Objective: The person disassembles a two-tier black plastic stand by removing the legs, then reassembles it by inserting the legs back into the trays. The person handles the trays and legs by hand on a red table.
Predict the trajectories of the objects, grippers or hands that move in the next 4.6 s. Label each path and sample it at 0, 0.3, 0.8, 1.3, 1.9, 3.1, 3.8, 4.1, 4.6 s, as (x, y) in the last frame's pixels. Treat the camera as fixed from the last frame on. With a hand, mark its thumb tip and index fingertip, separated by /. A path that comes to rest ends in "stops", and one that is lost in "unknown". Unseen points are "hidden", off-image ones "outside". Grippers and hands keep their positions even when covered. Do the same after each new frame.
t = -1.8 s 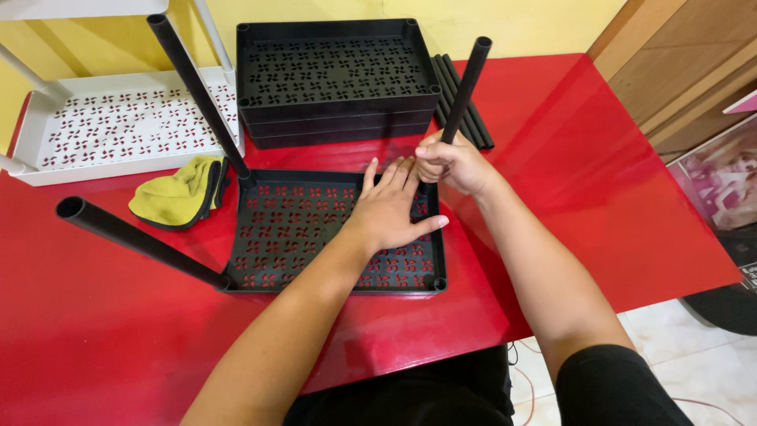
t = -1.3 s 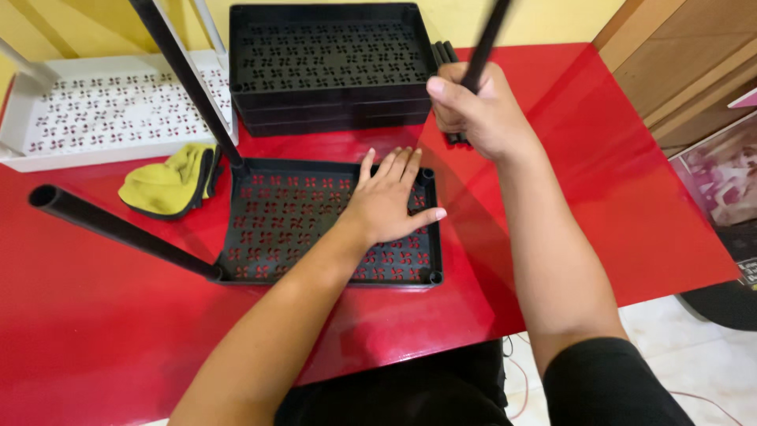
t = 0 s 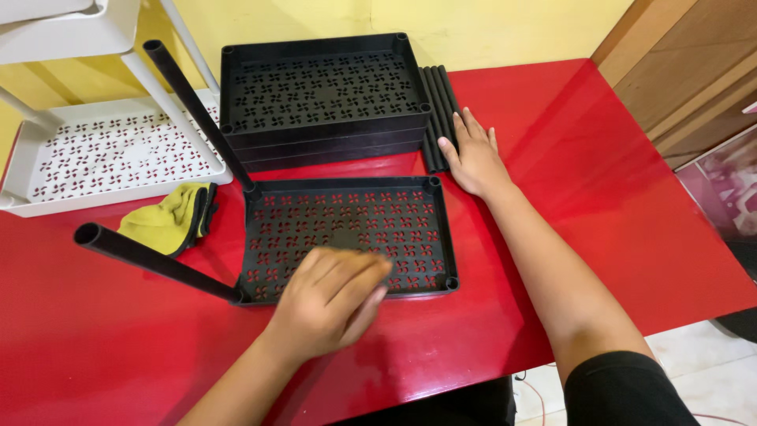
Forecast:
black perforated plastic tray: (347, 238) (347, 238) (330, 249) (372, 235) (371, 237) (375, 236) (381, 236) stops
black plastic tube leg: (169, 269) (169, 269) (171, 259) (247, 259) (225, 250) (231, 274) (256, 306) (261, 303) (253, 289)
left hand: (380, 293)/(381, 268) (262, 333)/(217, 344) (213, 258)/(212, 244) (270, 268)/(281, 277) (254, 247)/(262, 255) (251, 249)/(278, 273) (298, 319)/(293, 288) (302, 322)/(297, 302) (308, 325)/(299, 297)
right hand: (441, 140)/(457, 112) (422, 173)/(436, 107) (432, 173)/(445, 101) (309, 320)/(311, 300) (304, 314)/(298, 299) (316, 314)/(311, 303) (241, 310)/(256, 317) (235, 302)/(277, 325) (245, 316)/(279, 314)

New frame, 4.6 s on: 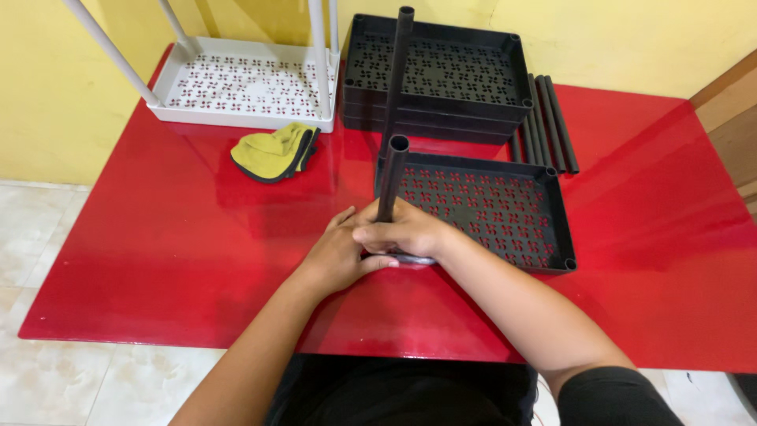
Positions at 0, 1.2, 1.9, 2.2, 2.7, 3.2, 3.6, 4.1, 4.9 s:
black perforated plastic tray: (468, 214) (475, 205) (469, 207) (474, 209) (482, 218) (489, 226) (490, 230) (490, 229) (479, 246)
black plastic tube leg: (387, 204) (423, 117) (568, 115) stops
black plastic tube leg: (395, 90) (395, 90) (395, 90) (411, 75) (418, 88) (432, 100) (429, 101) (424, 98) (430, 107)
left hand: (392, 265)/(386, 241) (398, 252)/(399, 224) (395, 142)/(377, 113) (402, 150)/(396, 127) (407, 159)/(405, 150) (401, 176)/(397, 169) (396, 176)/(398, 169) (411, 178)/(405, 166) (401, 178)/(400, 170)
right hand: (359, 231)/(381, 241) (438, 170)/(425, 162) (567, 141)/(580, 129) (557, 140)/(565, 130) (508, 149)/(514, 126) (404, 128)/(402, 138) (400, 119)/(397, 142) (388, 137)/(415, 148) (397, 121)/(402, 153)

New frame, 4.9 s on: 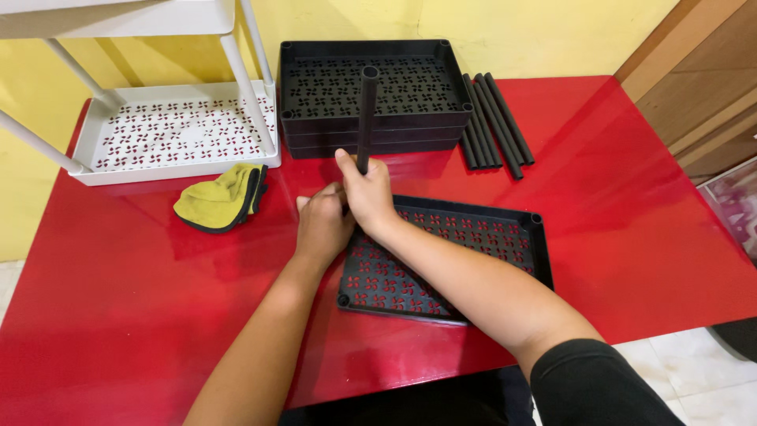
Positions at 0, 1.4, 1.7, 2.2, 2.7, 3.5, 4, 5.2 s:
black perforated plastic tray: (445, 259) (438, 243) (431, 247) (406, 226) (396, 225) stops
black plastic tube leg: (364, 140) (343, 127) (363, 98) (543, 109) (510, 119) (507, 116) (507, 117) (496, 114)
left hand: (355, 207)/(352, 199) (352, 201)/(340, 200) (353, 197)/(339, 194) (327, 180)/(313, 177) (323, 177)/(308, 178) (323, 176)/(309, 176) (324, 177)/(310, 174) (313, 182)/(307, 170)
right hand: (339, 153)/(350, 183) (332, 182)/(342, 171) (342, 175)/(338, 161) (534, 143)/(544, 121) (516, 158)/(522, 140) (497, 155)/(506, 133) (488, 153)/(506, 130) (484, 168)/(486, 135)

